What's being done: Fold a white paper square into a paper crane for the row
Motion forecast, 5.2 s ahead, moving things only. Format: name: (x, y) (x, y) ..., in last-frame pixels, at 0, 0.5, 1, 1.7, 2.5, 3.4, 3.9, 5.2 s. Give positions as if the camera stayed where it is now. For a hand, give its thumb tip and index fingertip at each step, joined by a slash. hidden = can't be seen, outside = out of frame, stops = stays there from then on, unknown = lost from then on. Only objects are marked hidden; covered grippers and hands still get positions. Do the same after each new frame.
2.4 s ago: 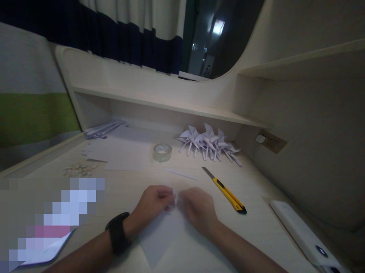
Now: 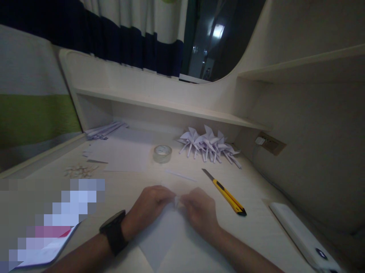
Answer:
left hand: (172, 199)/(177, 203) (172, 203)/(178, 206) (173, 199)/(175, 205) (174, 201)/(173, 208) (177, 201)/(173, 209) (177, 198)/(171, 208) (175, 200)/(171, 209) (176, 196)/(171, 205)
right hand: (187, 197)/(182, 203) (185, 199)/(182, 204) (182, 200)/(180, 202) (177, 217)/(178, 209) (177, 212)/(180, 208) (177, 214)/(181, 202) (176, 218)/(177, 208) (185, 204)/(181, 202)

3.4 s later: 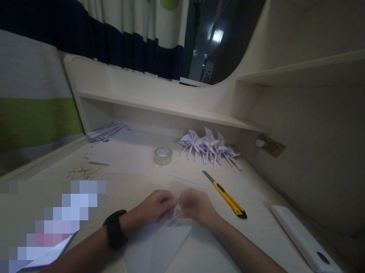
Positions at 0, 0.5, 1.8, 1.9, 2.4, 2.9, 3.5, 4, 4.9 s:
white paper square: (161, 236) (161, 236) (161, 229) (161, 229) (161, 230) (161, 231) (161, 232) (161, 231) (155, 225)
left hand: (178, 200)/(171, 210) (175, 202)/(171, 211) (177, 198)/(172, 207) (177, 197)/(172, 207) (176, 200)/(173, 210) (175, 202)/(174, 210) (176, 201)/(174, 209) (176, 200)/(172, 207) (136, 203)/(127, 210)
right hand: (177, 216)/(181, 204) (176, 220)/(177, 211) (185, 206)/(181, 205) (186, 206)/(183, 202) (185, 208)/(180, 208) (184, 210)/(179, 209) (185, 211)/(183, 207) (184, 209)/(182, 206) (182, 203)/(180, 207)

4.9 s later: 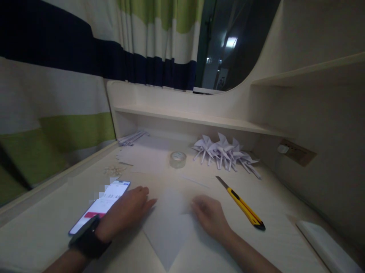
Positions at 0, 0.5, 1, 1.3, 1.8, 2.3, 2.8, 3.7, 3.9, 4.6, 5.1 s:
white paper square: (169, 220) (169, 219) (162, 226) (165, 226) (165, 223) (168, 221) (167, 225) (164, 229) (163, 231) (172, 223) (171, 222)
left hand: (154, 198)/(147, 204) (149, 216)/(144, 210) (160, 217)/(165, 200) (167, 216)/(172, 196) (170, 199)/(172, 195) (169, 189)/(166, 196) (172, 197)/(171, 196) (170, 202)/(171, 202) (163, 213)/(167, 213) (179, 204)/(183, 202) (178, 210)/(184, 207)
right hand: (194, 204)/(192, 207) (192, 212)/(190, 210) (190, 224)/(185, 218) (190, 222)/(184, 218) (192, 216)/(187, 215) (195, 209)/(192, 210) (193, 214)/(189, 213) (188, 220)/(183, 219) (188, 220)/(184, 222) (194, 207)/(189, 207) (191, 210)/(186, 209)

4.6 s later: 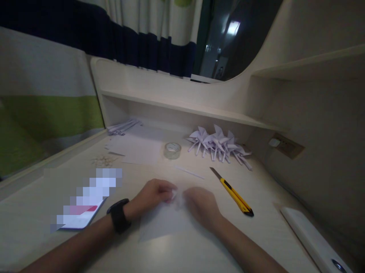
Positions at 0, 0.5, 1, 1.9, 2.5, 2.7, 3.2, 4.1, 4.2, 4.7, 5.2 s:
white paper square: (166, 212) (165, 211) (165, 212) (164, 212) (166, 209) (166, 207) (168, 207) (169, 203) (169, 202) (169, 200) (168, 193)
left hand: (173, 194)/(177, 192) (173, 200)/(178, 197) (173, 199)/(178, 198) (174, 200)/(177, 204) (172, 197)/(179, 194) (170, 197)/(180, 186) (168, 199)/(181, 190) (171, 201)/(185, 189) (170, 200)/(186, 189) (168, 201)/(186, 192) (169, 199)/(171, 204)
right hand: (188, 197)/(183, 197) (185, 200)/(180, 199) (186, 200)/(180, 200) (186, 201)/(181, 201) (186, 201)/(180, 201) (185, 201)/(181, 202) (185, 203)/(182, 205) (189, 205)/(184, 208) (188, 206)/(184, 209) (186, 207)/(183, 210) (189, 200)/(186, 205)

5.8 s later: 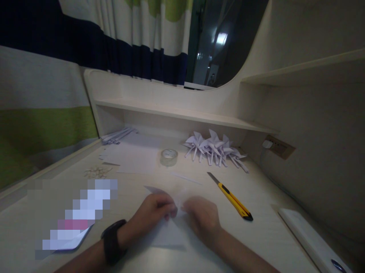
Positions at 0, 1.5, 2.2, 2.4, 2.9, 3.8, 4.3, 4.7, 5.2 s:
white paper square: (171, 218) (171, 219) (174, 221) (174, 221) (173, 220) (164, 218) (162, 215) (164, 206) (163, 214)
left hand: (171, 208)/(172, 217) (177, 205)/(175, 215) (178, 206)/(173, 215) (177, 206)/(171, 212) (175, 208)/(172, 210) (151, 199)/(150, 195) (155, 197)/(150, 181) (158, 190)/(156, 192) (158, 187)/(157, 189)
right hand: (191, 209)/(183, 210) (188, 212)/(184, 215) (184, 208)/(182, 213) (182, 208)/(184, 207) (181, 209)/(180, 208) (187, 205)/(183, 210) (189, 202)/(186, 207) (191, 199)/(188, 202) (187, 205)/(184, 207)

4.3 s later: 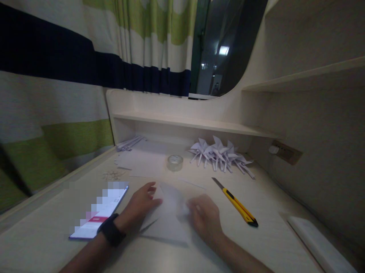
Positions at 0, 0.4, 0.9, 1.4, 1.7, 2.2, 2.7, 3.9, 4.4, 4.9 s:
white paper square: (168, 215) (170, 207) (169, 214) (175, 209) (177, 204) (179, 202) (182, 200) stops
left hand: (162, 199)/(157, 184) (165, 191)/(163, 193) (165, 190)/(164, 191) (170, 188)/(170, 193) (174, 187)/(174, 193) (175, 182)/(177, 190) (177, 191)/(178, 189) (180, 198)/(182, 191) (179, 200)/(182, 193) (180, 199)/(183, 195)

